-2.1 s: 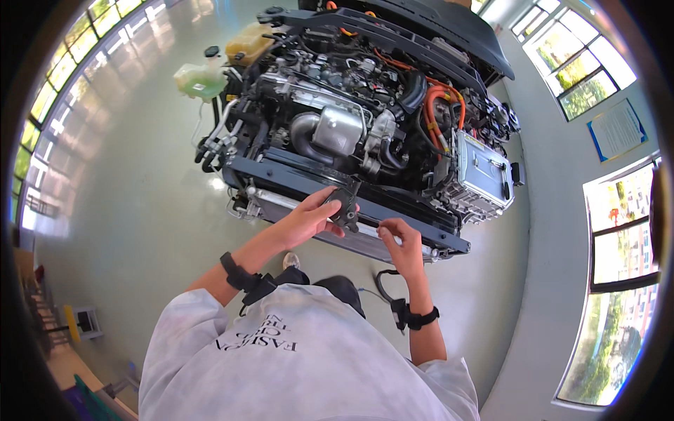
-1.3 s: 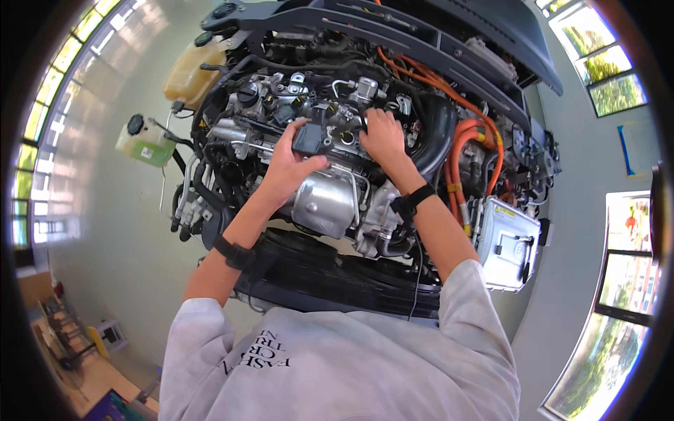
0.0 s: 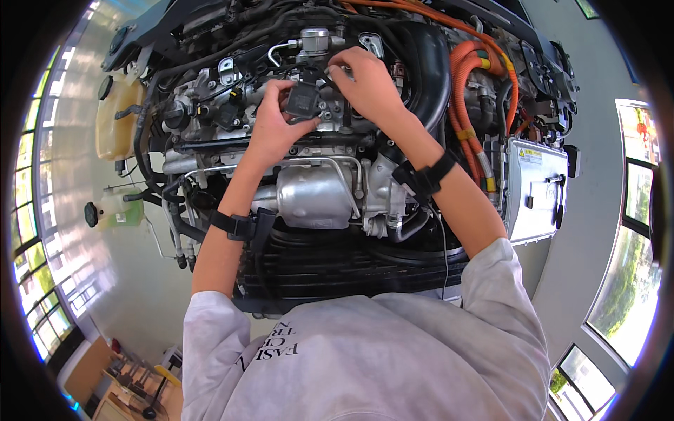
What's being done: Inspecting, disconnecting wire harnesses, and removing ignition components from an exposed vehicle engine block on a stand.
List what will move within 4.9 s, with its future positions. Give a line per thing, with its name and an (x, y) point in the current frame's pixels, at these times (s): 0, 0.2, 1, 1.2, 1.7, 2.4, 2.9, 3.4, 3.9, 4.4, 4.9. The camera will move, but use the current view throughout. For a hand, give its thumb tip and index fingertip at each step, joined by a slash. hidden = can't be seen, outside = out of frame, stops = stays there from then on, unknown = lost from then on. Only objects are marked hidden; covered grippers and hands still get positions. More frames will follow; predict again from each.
black ignition coil: (302, 100) (328, 103) (333, 108) (330, 110) (321, 108) (326, 107) stops
left hand: (323, 124)/(305, 90) (335, 133)/(325, 96) (311, 104)/(308, 91) (312, 87)/(310, 72) (318, 77)/(314, 68) (322, 75)/(315, 67) (325, 73)/(319, 65) (330, 77)/(325, 68) (337, 84)/(331, 68) (332, 118)/(321, 90) (333, 114)/(326, 90)
right hand: (331, 80)/(338, 72) (325, 114)/(341, 84) (353, 103)/(350, 88) (340, 100)/(335, 85) (339, 109)/(323, 96) (341, 117)/(341, 106) (343, 117)/(339, 106) (346, 115)/(341, 108) (345, 83)/(341, 68) (357, 85)/(357, 70) (350, 96)/(363, 80)

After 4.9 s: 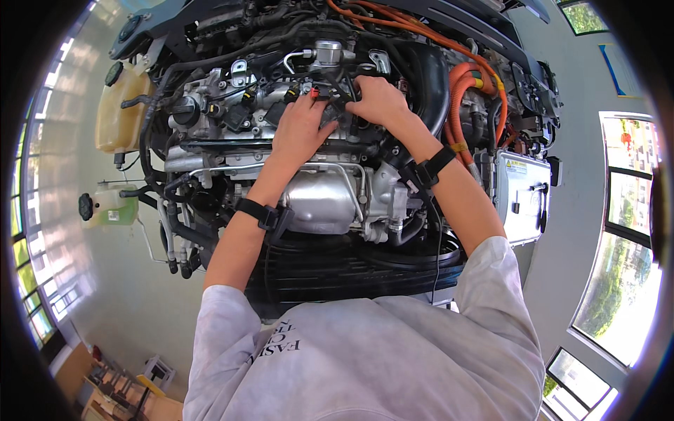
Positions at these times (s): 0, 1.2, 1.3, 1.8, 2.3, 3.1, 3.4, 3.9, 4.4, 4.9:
black ignition coil: (329, 113) (327, 112) (329, 111) (329, 113) (337, 114) (323, 115) (315, 113) (315, 111) (307, 116) (326, 110)
black harness connector with red seal and yellow tab: (317, 92) (317, 92) (317, 92) (330, 82) (332, 77) (345, 83) (339, 82) (343, 80) (333, 82) (350, 73)
left hand: (335, 123)/(331, 100) (327, 119)/(329, 91) (329, 120)/(331, 92) (333, 124)/(329, 90) (338, 130)/(329, 80) (328, 130)/(314, 84) (325, 129)/(305, 86) (325, 130)/(302, 86) (328, 131)/(310, 93) (327, 134)/(312, 103)
right hand: (351, 107)/(362, 92) (368, 88)/(375, 85) (363, 89)/(369, 80) (343, 99)/(342, 81) (334, 91)/(337, 76) (320, 96)/(325, 74) (320, 95)/(321, 75) (321, 97)/(315, 83) (317, 96)/(318, 79) (317, 93)/(320, 79)

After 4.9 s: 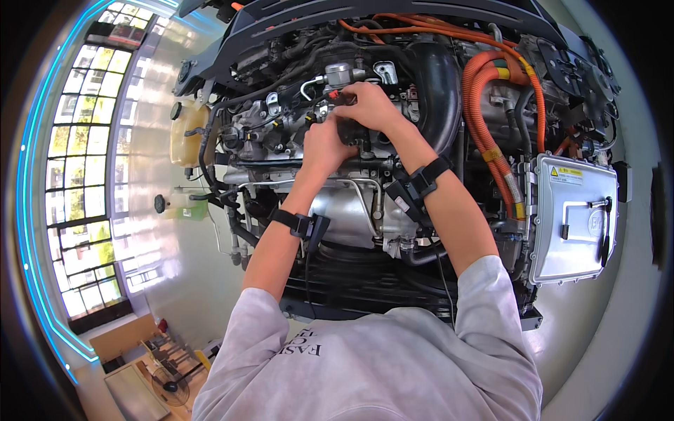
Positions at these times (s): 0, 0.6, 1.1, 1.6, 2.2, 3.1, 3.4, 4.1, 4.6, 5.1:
black ignition coil: (350, 131) (342, 135) (340, 133) (331, 131) (233, 138) (294, 131) (300, 132) (306, 133) stops
black harness connector with red seal and yellow tab: (338, 97) (329, 99) (329, 102) (331, 99) (330, 97) (329, 116) stops
left hand: (352, 153)/(337, 126) (350, 153)/(334, 126) (349, 150)/(332, 124) (343, 148)/(326, 120) (220, 148)/(226, 129) (308, 146)/(298, 112) (312, 148)/(306, 113) (318, 148)/(315, 113) stops
right hand: (335, 116)/(340, 102) (331, 120)/(337, 106) (333, 116)/(339, 103) (333, 112)/(339, 101) (331, 111)/(339, 99) (333, 127)/(327, 115) (333, 130)/(326, 115) (337, 132)/(330, 117) stops

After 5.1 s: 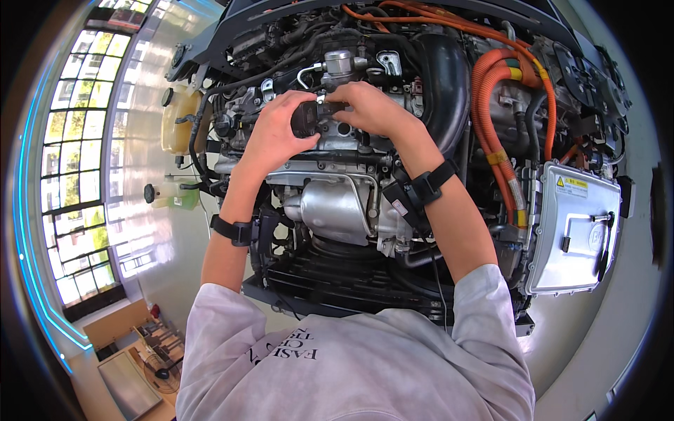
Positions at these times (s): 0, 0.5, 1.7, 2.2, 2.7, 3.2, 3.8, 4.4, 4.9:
black ignition coil: (304, 119) (307, 120) (303, 121) (299, 123) (263, 133) (258, 138) (285, 120) (296, 124) (299, 124)
left hand: (314, 135)/(314, 99) (316, 135)/(314, 101) (314, 140)/(313, 106) (311, 140)/(300, 107) (268, 154)/(271, 113) (250, 161)/(267, 111) (298, 137)/(288, 105) (298, 138)/(298, 105) (300, 137)/(301, 104)

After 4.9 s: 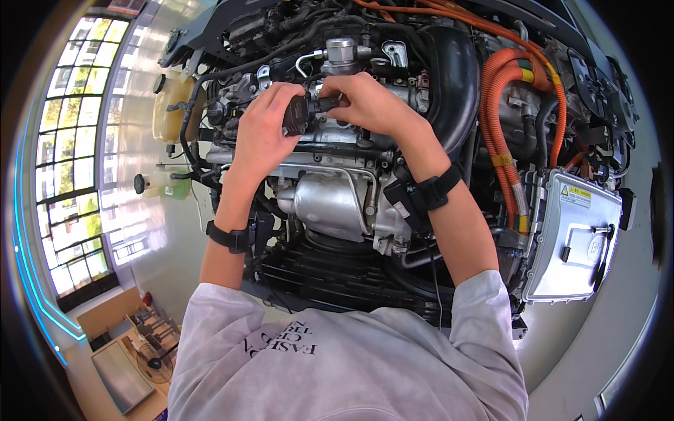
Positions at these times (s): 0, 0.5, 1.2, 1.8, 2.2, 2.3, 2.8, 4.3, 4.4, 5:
black ignition coil: (296, 114) (299, 113) (310, 110) (328, 121) (328, 135) (327, 135) (325, 142) (344, 93) (338, 89) (345, 103)
black harness connector with red seal and yellow tab: (327, 103) (326, 104) (331, 103) (339, 110) (333, 125) (332, 125) (331, 129) hidden hidden hidden
left hand: (296, 128)/(299, 93) (305, 127)/(305, 94) (316, 124)/(314, 90) (322, 137)/(314, 106) (323, 151)/(314, 119) (323, 155)/(315, 123) (324, 154)/(315, 128) (316, 132)/(317, 117) (321, 125)/(318, 115) (342, 125)/(342, 119)
right hand: (331, 114)/(326, 95) (334, 118)/(330, 101) (338, 115)/(332, 98) (348, 130)/(338, 101) (344, 136)/(333, 116) (347, 139)/(335, 121) (347, 141)/(334, 123) (332, 85)/(350, 73) (327, 89)/(347, 72) (341, 118)/(345, 84)

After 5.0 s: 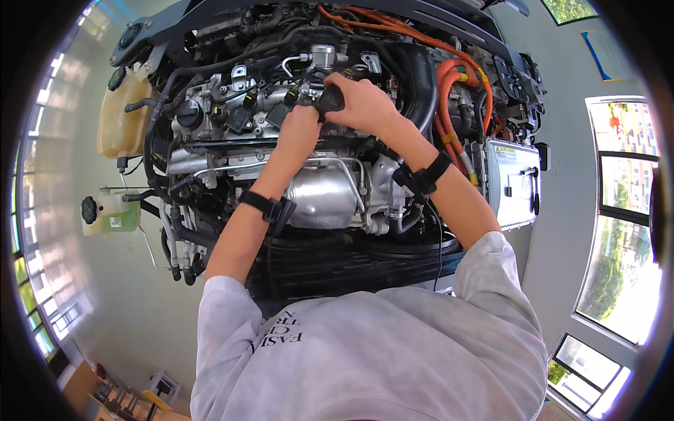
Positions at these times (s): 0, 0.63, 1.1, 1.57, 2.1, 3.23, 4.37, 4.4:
black ignition coil: (331, 100) (326, 113) (331, 109) (324, 107) (326, 105) (318, 105) stops
black harness connector with red seal: hidden hidden hidden hidden (341, 75) (336, 79) (354, 102) (353, 102)
left hand: (316, 122)/(314, 117) (315, 132)/(307, 112) (334, 125)/(323, 99) (328, 125)/(322, 88) (328, 124)/(333, 84) (322, 124)/(324, 84) (314, 121)/(314, 96) (314, 121)/(314, 97)
right hand: (329, 113)/(330, 83) (347, 128)/(349, 97) (393, 160)/(392, 149) (366, 100)/(363, 90) (338, 87)/(335, 85) (342, 97)/(343, 88) (362, 104)/(362, 95) (362, 104)/(362, 96)

